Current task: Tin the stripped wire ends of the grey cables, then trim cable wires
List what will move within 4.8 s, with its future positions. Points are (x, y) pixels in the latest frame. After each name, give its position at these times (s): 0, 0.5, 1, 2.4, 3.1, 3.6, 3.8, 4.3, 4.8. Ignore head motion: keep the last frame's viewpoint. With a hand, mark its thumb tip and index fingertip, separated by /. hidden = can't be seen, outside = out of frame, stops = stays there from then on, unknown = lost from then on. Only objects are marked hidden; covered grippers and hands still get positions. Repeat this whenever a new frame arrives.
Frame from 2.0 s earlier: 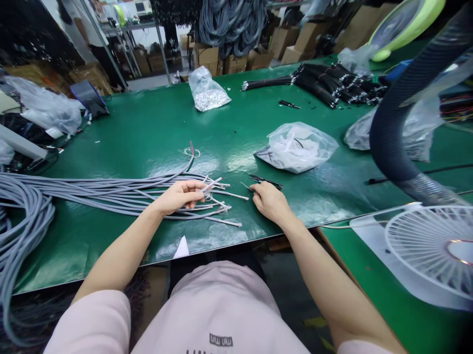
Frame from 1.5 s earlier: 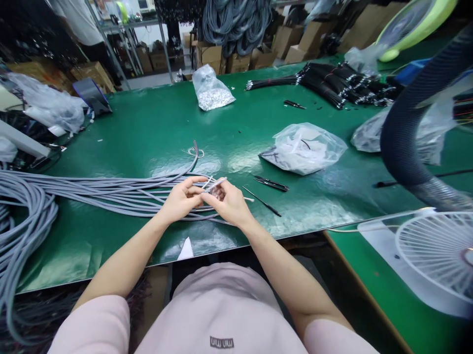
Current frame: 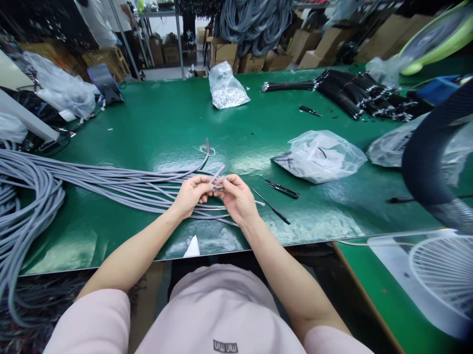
grey cable: (208, 187) (202, 188) (207, 194) (224, 218) (225, 218) (227, 212) (219, 195) (208, 195) (206, 194)
thin black pick tool: (272, 207) (272, 207) (272, 207) hidden hidden hidden hidden (247, 199) (239, 195)
left hand: (215, 185)/(214, 184) (201, 165)/(211, 184) (212, 179)/(218, 189) (221, 219)/(220, 217) (222, 218)/(228, 217) (231, 210)/(230, 213) (224, 195)/(223, 201) (215, 184)/(213, 189) (209, 180)/(207, 186)
right hand: (223, 182)/(225, 183) (221, 196)/(222, 187) (231, 184)/(232, 179) (259, 211)/(244, 213) (256, 213)/(242, 215) (257, 201)/(243, 203) (251, 199)/(250, 198) (230, 190)/(226, 194) (216, 195)/(220, 189)

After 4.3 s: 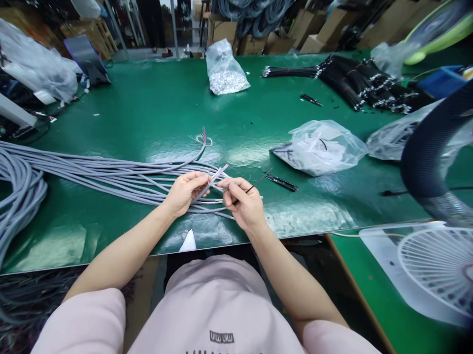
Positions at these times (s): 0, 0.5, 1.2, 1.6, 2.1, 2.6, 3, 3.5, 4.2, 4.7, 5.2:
grey cable: (205, 188) (202, 187) (201, 186) (202, 186) (208, 203) (207, 202) (208, 206) (209, 209) (217, 204) (211, 209) (209, 205)
thin black pick tool: (246, 192) (237, 188) (237, 199) (237, 205) (241, 206) (231, 195) (226, 196) (231, 187) (258, 174) (254, 205) (261, 205)
left hand: (212, 176)/(209, 181) (206, 172)/(204, 179) (204, 172)/(200, 179) (202, 174)/(201, 181) (203, 207)/(203, 200) (204, 206)/(202, 201) (208, 209)/(204, 205) (206, 208)/(204, 208) (218, 207)/(216, 207) (212, 196)/(208, 201) (206, 187)/(205, 188)
right hand: (228, 183)/(224, 187) (213, 189)/(217, 181) (207, 188)/(211, 192) (223, 202)/(220, 207) (246, 206)/(242, 206) (217, 203)/(217, 208) (211, 212)/(218, 210) (218, 202)/(220, 197) (234, 182)/(232, 182) (230, 207)/(228, 208) (237, 207)/(237, 206)

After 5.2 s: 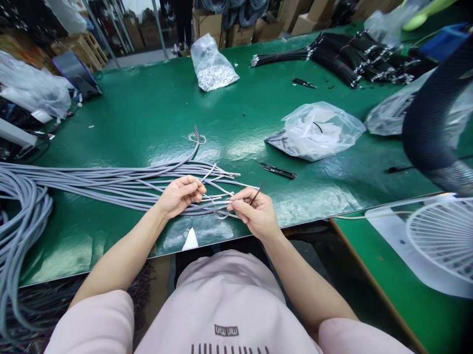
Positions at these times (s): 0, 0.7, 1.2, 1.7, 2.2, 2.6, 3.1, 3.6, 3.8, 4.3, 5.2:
grey cable: (205, 203) (216, 204) (206, 207) (215, 212) stops
left hand: (199, 185)/(200, 186) (218, 204)/(215, 213) (204, 208)/(205, 219) (211, 216)/(213, 211) stops
right hand: (231, 202)/(232, 200) (230, 203)/(231, 201) (229, 203)/(229, 202) (265, 221)/(245, 210) (258, 220)/(238, 214) (255, 219)/(235, 213) (250, 219)/(232, 213) (252, 219)/(235, 213) (250, 219)/(234, 213) (243, 221)/(229, 215) (240, 218)/(227, 215)

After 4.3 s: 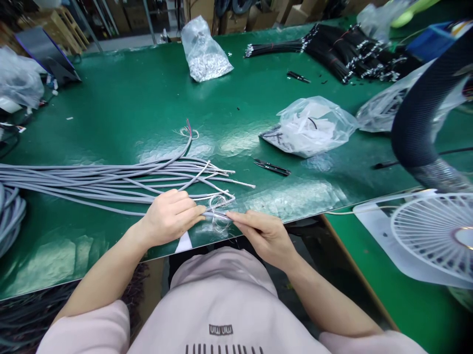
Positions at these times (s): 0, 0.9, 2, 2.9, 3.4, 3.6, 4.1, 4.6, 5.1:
grey cable: (207, 213) (208, 213) (209, 210) (214, 210) (216, 207) (218, 215) (204, 200) (195, 201) (195, 195)
thin black pick tool: hidden hidden hidden hidden hidden (242, 164) (237, 183) (230, 189) (214, 199)
left hand: (205, 216)/(205, 210) (205, 216)/(205, 211) (207, 213)/(207, 208) (213, 211)/(218, 205) (218, 202)/(213, 204) (216, 208)/(211, 210) (203, 193)/(197, 197) (191, 191)/(187, 193) (192, 184)/(185, 178)
right hand: (238, 222)/(224, 216) (235, 219)/(221, 216) (238, 213)/(225, 205) (234, 202)/(222, 197) (227, 192)/(216, 187) (240, 174)/(232, 167) (209, 191)/(207, 198) (214, 188)/(212, 194) (196, 198)/(194, 194)

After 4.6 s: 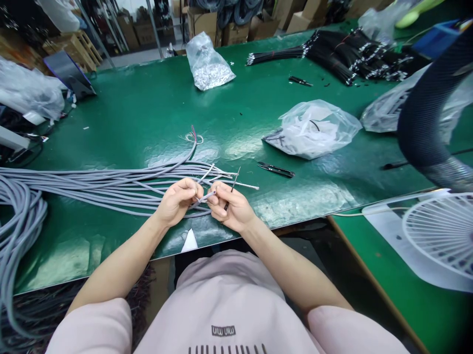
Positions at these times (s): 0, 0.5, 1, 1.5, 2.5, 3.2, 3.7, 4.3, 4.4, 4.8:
grey cable: (200, 201) (200, 196) (202, 194) (202, 188) (209, 203) (207, 203) (215, 205) (210, 206) stops
thin black pick tool: (232, 188) (217, 199) (220, 197) (259, 188) (254, 173) (254, 173) (238, 149) (229, 185) stops
black thread snips: (276, 170) (276, 170) (276, 170) (276, 170) (288, 162) (254, 194) (244, 149) (255, 193) (252, 211) (247, 209)
left hand: (196, 191)/(193, 194) (197, 185)/(191, 179) (203, 196)/(204, 172) (217, 180)/(214, 178) (226, 191)/(223, 193) (225, 184)/(219, 191) (232, 206)/(228, 212) (229, 191)/(224, 200) stops
right hand: (217, 188)/(216, 194) (201, 199)/(199, 195) (210, 194)/(207, 202) (247, 186)/(243, 188) (289, 173)/(287, 169) (244, 185)/(233, 187) (244, 153)/(240, 151) (248, 191)/(237, 199) (244, 206)/(234, 211) (238, 202)/(230, 210)

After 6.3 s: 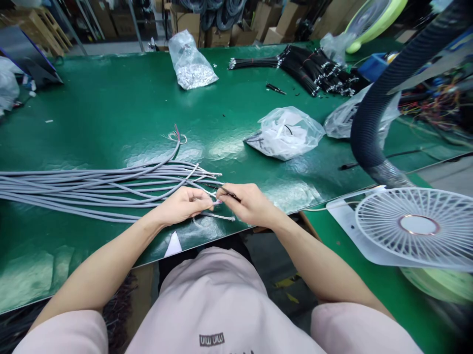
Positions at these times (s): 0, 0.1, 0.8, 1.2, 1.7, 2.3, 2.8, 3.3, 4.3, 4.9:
grey cable: (201, 208) (201, 207) (202, 205) (194, 195) (192, 193) (196, 204) (191, 208) (184, 198) (185, 187) (184, 186)
black thread snips: (231, 195) (227, 190) (227, 200) (231, 180) (233, 183) (237, 183) (229, 184) (231, 228) (244, 159) (202, 198)
left hand: (216, 201)/(211, 210) (213, 198)/(210, 206) (213, 196)/(210, 202) (207, 196)/(208, 195) (202, 192)/(205, 185) (208, 196)/(205, 204) (195, 196)/(198, 202) (194, 190)/(194, 191) (194, 187)/(194, 182) (192, 180)/(189, 182)
right hand: (219, 198)/(218, 203) (213, 200)/(216, 205) (222, 198)/(212, 199) (212, 189)/(216, 194) (218, 184)/(220, 192) (218, 184)/(222, 191) (210, 187)/(215, 193) (215, 217)/(212, 223) (216, 163)/(224, 171) (193, 202)/(190, 194)

